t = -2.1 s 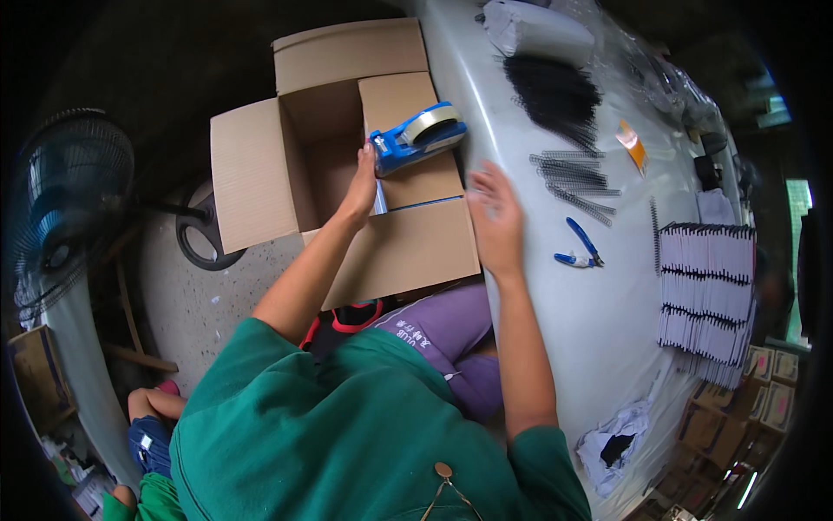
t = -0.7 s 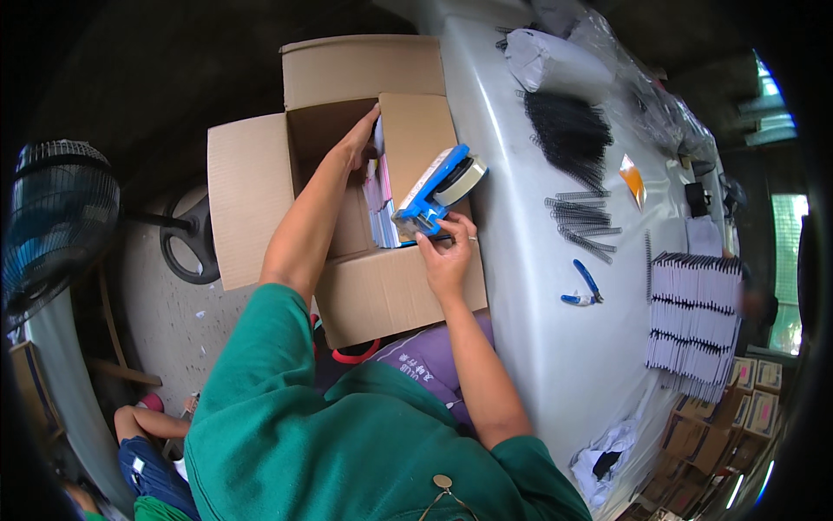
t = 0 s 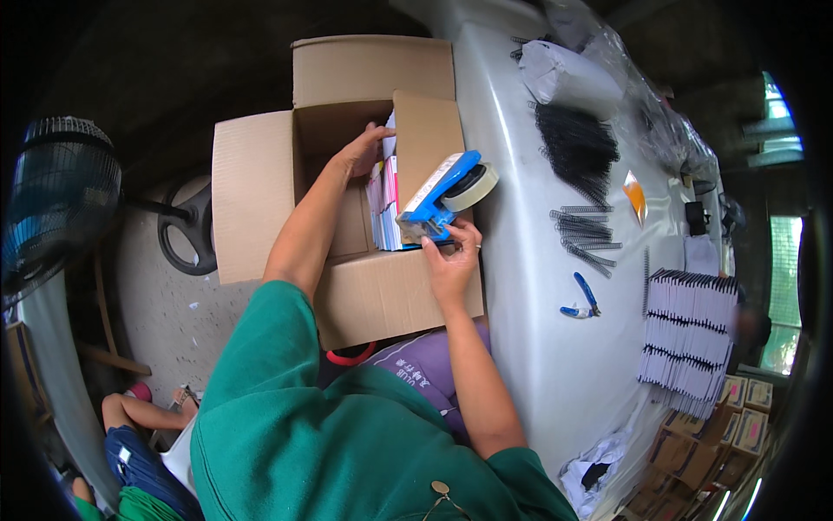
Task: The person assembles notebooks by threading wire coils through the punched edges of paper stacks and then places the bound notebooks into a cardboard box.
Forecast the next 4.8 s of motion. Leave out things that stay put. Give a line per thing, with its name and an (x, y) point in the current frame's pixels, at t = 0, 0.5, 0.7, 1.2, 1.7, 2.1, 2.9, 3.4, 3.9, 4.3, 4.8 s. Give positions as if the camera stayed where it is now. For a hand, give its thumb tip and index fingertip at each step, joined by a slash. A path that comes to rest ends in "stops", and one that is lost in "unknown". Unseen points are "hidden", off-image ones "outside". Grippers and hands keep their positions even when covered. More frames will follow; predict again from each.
blue tape dispenser: (445, 198) (449, 196) (451, 196) (440, 198) (453, 192) (460, 192) (449, 196) (504, 228) stops
stack of yellow unbound notebooks: (389, 137) (394, 131) (400, 128) (387, 141) (397, 134) (398, 137) (307, 126) (647, 334) (615, 386) (612, 373) (628, 388)
yellow notebook: hidden hidden hidden hidden hidden hidden hidden hidden hidden (643, 396) (579, 423)
left hand: (395, 128)/(377, 125) (404, 115)/(379, 127) (410, 110)/(375, 124) (389, 128)/(391, 131) (407, 117)/(377, 130) (401, 129)/(389, 132) (240, 146)/(276, 121) (653, 317)/(643, 306) (638, 386)/(640, 348) (633, 390)/(640, 392) (639, 373)/(649, 336)
right hand: (423, 240)/(446, 226) (437, 242)/(460, 227) (442, 242)/(463, 227) (433, 241)/(450, 224) (408, 224)/(468, 219) (415, 224)/(476, 217) (402, 223)/(451, 218) (514, 369)/(530, 354) (587, 404)/(609, 412) (602, 404)/(615, 404) (576, 434)/(584, 423)

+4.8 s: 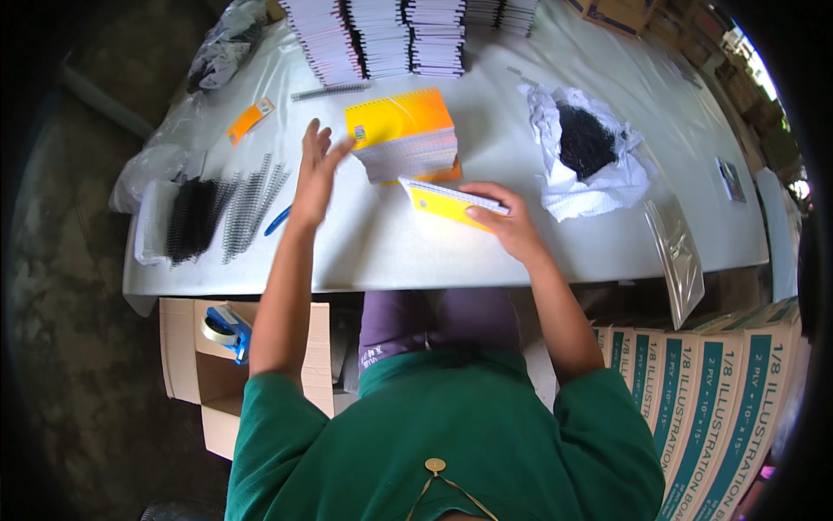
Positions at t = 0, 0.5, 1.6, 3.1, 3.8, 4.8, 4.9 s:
stack of yellow unbound notebooks: (404, 134) (507, 155) (523, 165) stops
yellow notebook: (452, 204) (452, 229) (421, 221) (421, 225) (422, 225) (408, 256) (408, 265)
black wire coil: hidden hidden (355, 209) (357, 207) (357, 207) (318, 254) (321, 253)
left hand: (355, 142)/(331, 119) (476, 135)/(485, 139) (352, 207)/(351, 216) (365, 217)/(360, 193) (358, 206)/(357, 219) (403, 297)/(365, 239) (392, 272)/(332, 217)
right hand: (468, 210)/(459, 192) (466, 236)/(453, 215) (435, 227)/(425, 210) (434, 232)/(423, 212) (435, 232)/(424, 212) (424, 260)/(409, 241) (419, 266)/(404, 246)

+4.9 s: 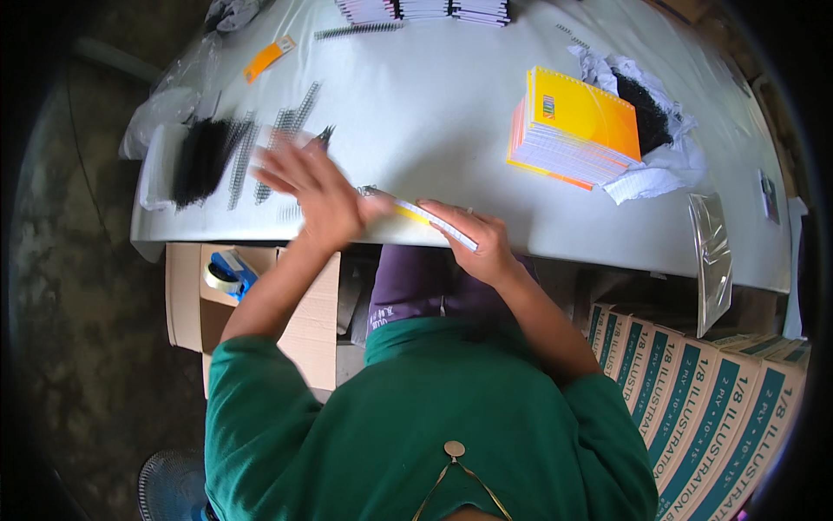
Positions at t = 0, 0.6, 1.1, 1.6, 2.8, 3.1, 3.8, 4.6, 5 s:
yellow notebook: (429, 221) (422, 230) (425, 223) (429, 217) (416, 205) (417, 206) (418, 207) (420, 202) (401, 202)
black wire coil: (332, 199) (336, 200) (321, 180) (366, 188) (381, 193) (385, 193) (385, 188) (384, 187) (373, 187)
left hand: (411, 227)/(347, 160) (416, 237)/(357, 154) (435, 275)/(389, 196) (432, 214)/(396, 167) (403, 207)/(402, 188) (410, 204)/(398, 180) (416, 198)/(408, 177) (428, 232)/(410, 154) (439, 282)/(423, 210)
right hand: (443, 224)/(427, 200) (434, 230)/(418, 207) (429, 225)/(417, 195) (427, 216)/(417, 195) (425, 213)/(420, 195) (424, 213)/(418, 195) (427, 212)/(426, 199) (431, 205)/(420, 183) (421, 223)/(405, 191)

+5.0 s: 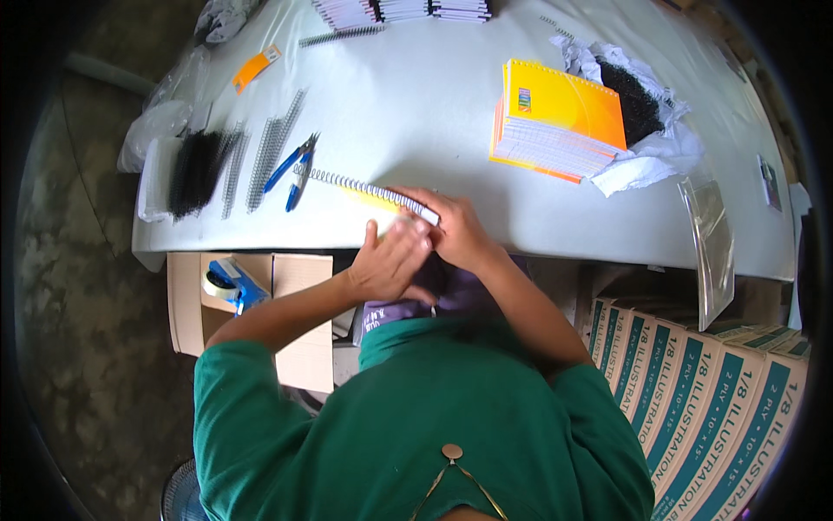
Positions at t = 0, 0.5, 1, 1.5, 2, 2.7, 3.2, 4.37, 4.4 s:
yellow notebook: (388, 202) (371, 230) (396, 179) (383, 179) (401, 190) (414, 185) (443, 100) stops
yellow notebook: hidden hidden hidden hidden hidden hidden (566, 108) (463, 183) (458, 182)
black wire coil: (361, 188) (360, 228) (364, 157) (371, 159) (375, 173) (409, 168) (403, 111) (418, 119) (418, 119)
black wire coil: hidden hidden hidden hidden hidden hidden hidden (300, 113) (327, 120)
left hand: (431, 281)/(410, 209) (388, 147)/(356, 115) (431, 148)/(399, 148) (422, 229)/(401, 166) (416, 186)/(422, 161) (420, 173)/(415, 157) (465, 126)/(460, 110) (308, 123)/(306, 106) (333, 141)/(332, 116)
right hand: (409, 222)/(391, 191) (383, 228)/(387, 219) (404, 176)/(398, 168) (414, 178)/(403, 165) (408, 187)/(399, 177) (417, 181)/(409, 154) (613, 115)/(615, 123) (481, 189)/(482, 176) (476, 190)/(478, 177)

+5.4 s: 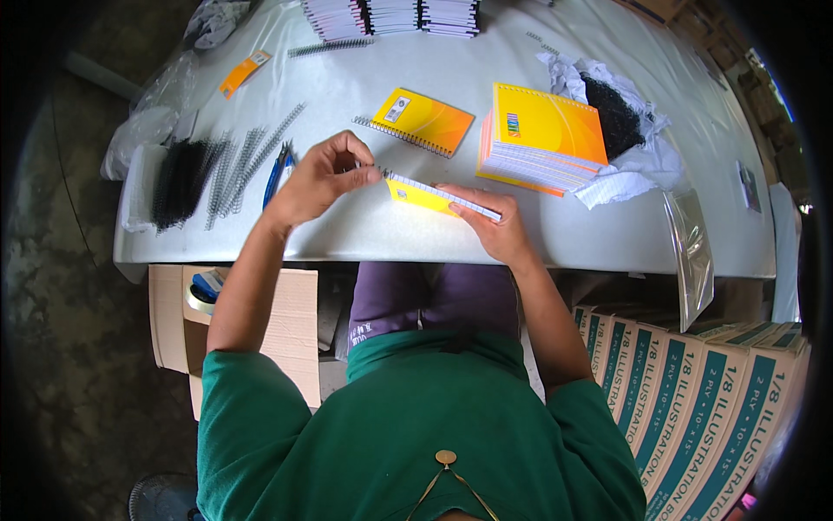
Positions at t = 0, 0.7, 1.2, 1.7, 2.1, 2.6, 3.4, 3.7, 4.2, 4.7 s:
yellow notebook: (440, 199) (411, 241) (397, 255) (400, 233) (404, 226) (401, 219) (377, 78) (424, 112) (400, 98) (400, 98)
yellow notebook: hidden hidden hidden hidden hidden hidden (559, 128) (558, 132) (443, 165) (418, 213)
black wire coil: (367, 169) (335, 193) (345, 234) (365, 216) (371, 205) (372, 206) (375, 70) (440, 97) (421, 82) (421, 82)
left hand: (377, 167)/(367, 177) (394, 261)/(351, 192) (411, 261)/(372, 200) (433, 293)/(431, 233) (431, 248)/(441, 224) (427, 241)/(439, 221) (382, 93)/(373, 69) (461, 156)/(447, 117) (423, 153)/(435, 151) (271, 150)/(259, 150)
right hand: (452, 208)/(442, 186) (428, 246)/(409, 223) (417, 254)/(401, 221) (407, 238)/(416, 181) (409, 236)/(426, 177) (410, 228)/(424, 177) (439, 157)/(497, 119) (583, 156)/(599, 127) (476, 218)/(479, 178) (432, 221)/(418, 206)

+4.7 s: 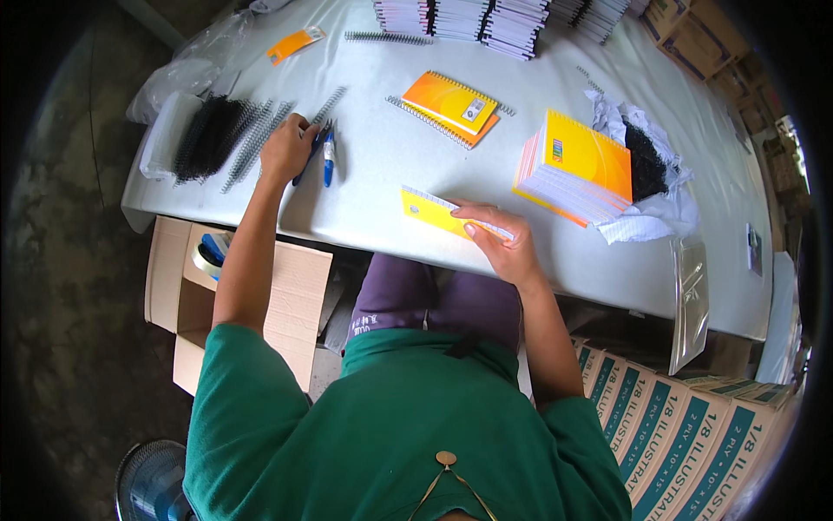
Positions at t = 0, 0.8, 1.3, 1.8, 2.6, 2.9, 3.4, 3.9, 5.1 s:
yellow notebook: (453, 216) (467, 196) (467, 200) (457, 211) (462, 214) (447, 234) (438, 251) (415, 238) (424, 228)
black wire coil: (316, 120) (397, 162) (395, 166) (395, 167) (392, 164) (379, 183) (386, 209) (399, 212) (418, 199)
left hand: (312, 125)/(299, 122) (394, 172)/(394, 179) (399, 161)/(395, 187) (415, 199)/(422, 141) (333, 160)/(303, 120) (421, 211)/(367, 122) (423, 266)/(397, 202) (430, 329)/(446, 247) (447, 271)/(447, 207)
right hand: (464, 226)/(455, 209) (479, 209)/(474, 185) (486, 217)/(474, 190) (466, 223)/(463, 197) (472, 226)/(468, 204) (460, 237)/(453, 209) (445, 256)/(428, 227) (428, 244)/(427, 198) (418, 229)/(409, 205)

